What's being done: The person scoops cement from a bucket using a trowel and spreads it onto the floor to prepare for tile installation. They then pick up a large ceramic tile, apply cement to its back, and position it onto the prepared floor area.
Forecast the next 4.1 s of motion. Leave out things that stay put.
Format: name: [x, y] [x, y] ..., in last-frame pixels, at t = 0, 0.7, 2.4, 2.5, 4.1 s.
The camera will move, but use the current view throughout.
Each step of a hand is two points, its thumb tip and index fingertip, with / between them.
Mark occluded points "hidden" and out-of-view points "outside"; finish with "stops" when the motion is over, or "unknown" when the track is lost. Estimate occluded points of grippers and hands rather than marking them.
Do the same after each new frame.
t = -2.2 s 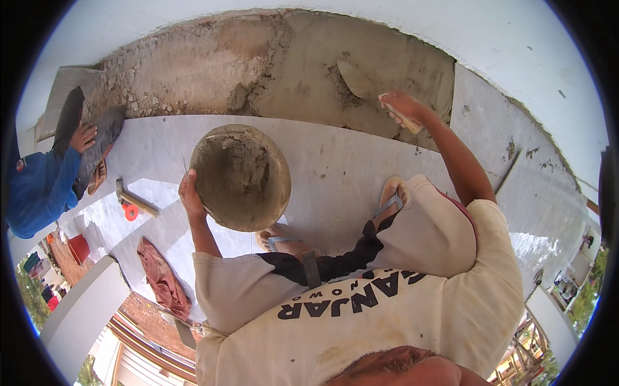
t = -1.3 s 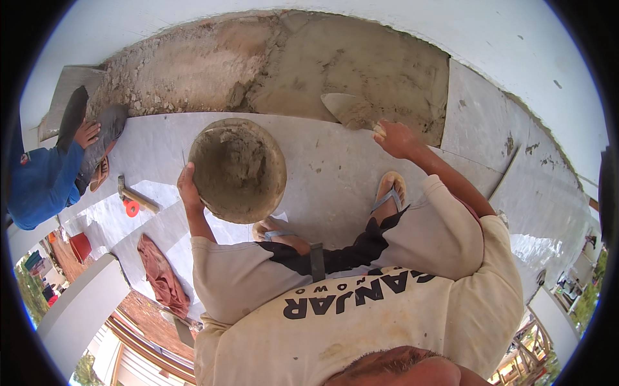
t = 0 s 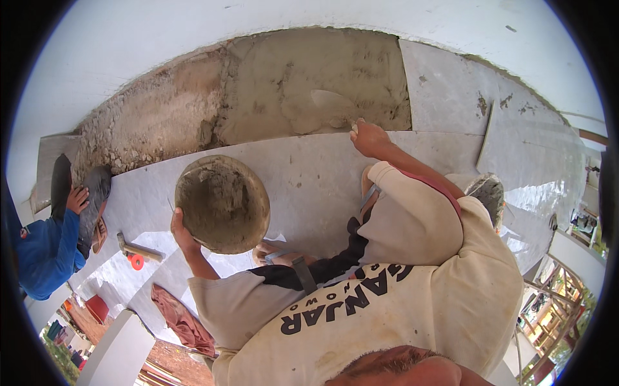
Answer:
cement-coated bucket: [222, 205] [221, 204] [252, 188] [254, 186] [221, 204]
wooden-handled trowel: [340, 111] [400, 92] [282, 204] [282, 200] [393, 62]
left hand: [178, 210]/[187, 199] [176, 209]/[188, 198] [216, 170]/[219, 160] [216, 170]/[219, 160] [173, 208]/[187, 198]
right hand: [353, 134]/[361, 128] [397, 98]/[396, 107] [314, 202]/[310, 193] [315, 202]/[310, 193] [391, 68]/[389, 73]

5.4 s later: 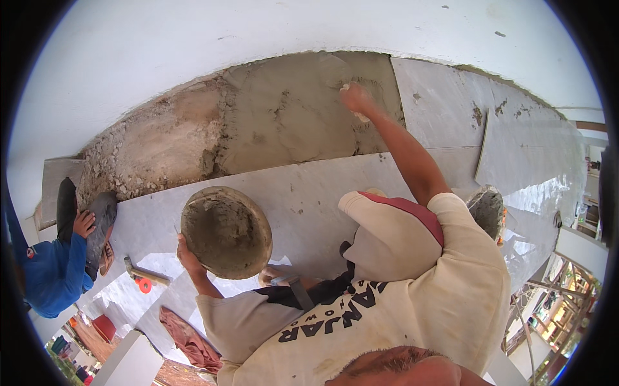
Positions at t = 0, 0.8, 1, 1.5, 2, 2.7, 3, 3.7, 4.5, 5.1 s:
wooden-handled trowel: [339, 79] [380, 100] [383, 85] [383, 113] [341, 141] [344, 140] [393, 135] [426, 129] [404, 143] [396, 143]
right hand: [344, 92]/[351, 91] [375, 105]/[373, 114] [378, 92]/[376, 99] [393, 123]/[395, 132] [365, 146]/[362, 131] [365, 134]/[359, 125] [415, 134]/[409, 126] [446, 130]/[440, 125] [410, 156]/[412, 164] [396, 155]/[394, 164]

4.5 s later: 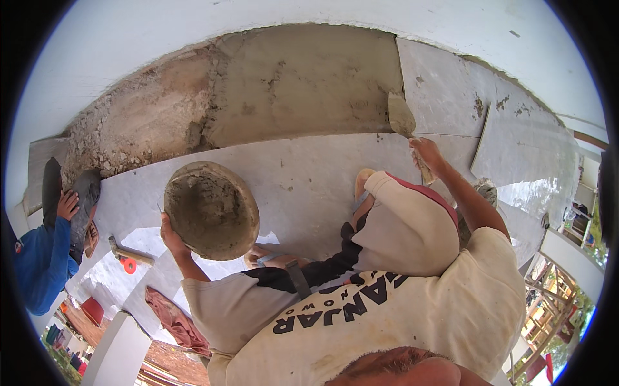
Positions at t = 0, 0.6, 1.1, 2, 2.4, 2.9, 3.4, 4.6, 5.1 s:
cement-coated bucket: [211, 210] [211, 210] [212, 208] [215, 206] [214, 208] [215, 207] [214, 208] [222, 204] [230, 203]
wooden-handled trowel: [405, 125] [396, 124] [395, 121] [306, 120] [321, 114] [363, 117] [386, 123] [232, 179] [238, 189]
right hand: [410, 139]/[412, 147] [396, 137]/[392, 145] [393, 130]/[388, 139] [316, 141]/[323, 137] [327, 137]/[338, 129] [366, 137]/[376, 132] [385, 132]/[388, 135] [277, 167]/[260, 151] [270, 184]/[254, 179]

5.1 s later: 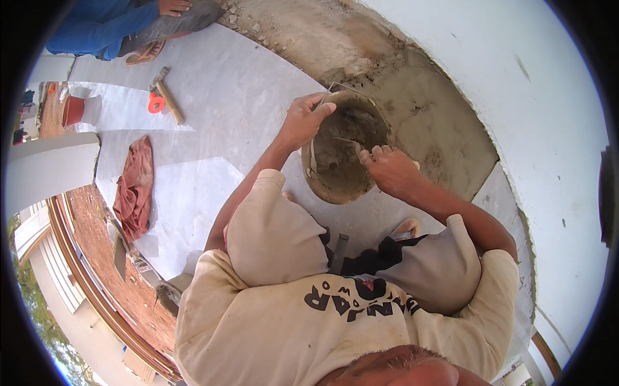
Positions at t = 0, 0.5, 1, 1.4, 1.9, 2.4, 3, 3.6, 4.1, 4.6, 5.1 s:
cement-coated bucket: [345, 147] [360, 162] [359, 161] [358, 160] [339, 146] [301, 125] [291, 134] stops
wooden-handled trowel: [350, 145] [369, 165] [379, 162] [378, 162] [345, 168] [385, 98] [407, 76] [405, 80] [417, 64] [405, 80] [396, 91]
left hand: [333, 105]/[339, 104] [357, 129]/[360, 122] [351, 131]/[352, 123] [350, 127]/[351, 118] [306, 112]/[311, 109] [249, 106]/[259, 105] [238, 115]/[248, 115] stops
right hand: [377, 165]/[369, 151] [381, 185]/[381, 169] [401, 179]/[397, 167] [388, 183]/[389, 167] [366, 188]/[365, 176] [402, 112]/[392, 113] [418, 87]/[416, 94] [418, 89]/[422, 92] [426, 74]/[431, 77] [413, 90]/[416, 97] [409, 102]/[412, 105]

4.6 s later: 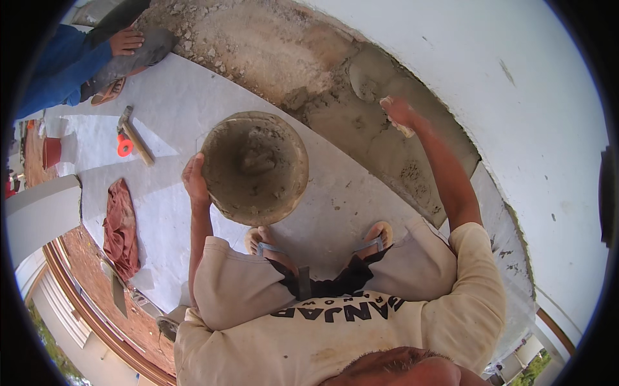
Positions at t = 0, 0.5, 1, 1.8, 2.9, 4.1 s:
wooden-handled trowel: [372, 91] [363, 106] [362, 98] [352, 116] [392, 64] [351, 133]
right hand: [382, 102]/[386, 108] [378, 117]/[383, 118] [373, 116]/[377, 99] [368, 127]/[367, 134] [393, 107]/[405, 92] [368, 145]/[366, 156]

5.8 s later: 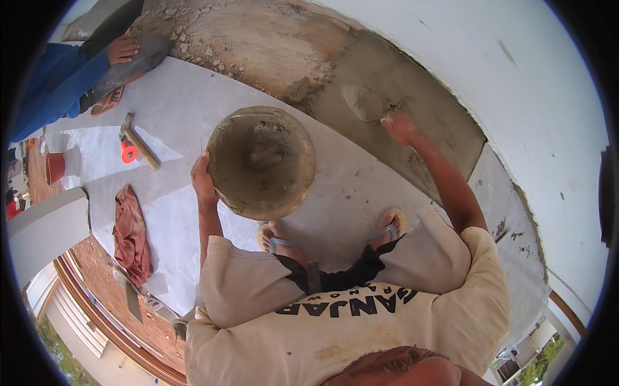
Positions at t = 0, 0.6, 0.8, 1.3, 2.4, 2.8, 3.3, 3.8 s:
wooden-handled trowel: [372, 109] [374, 84] [388, 89] [397, 78] [404, 96] [397, 68] [406, 103] [397, 124]
right hand: [384, 120]/[390, 115] [371, 96]/[378, 102] [381, 99]/[386, 106] [386, 87]/[388, 96] [425, 103]/[426, 115] [407, 72]/[412, 85] [421, 109]/[426, 121] [413, 130]/[417, 141]

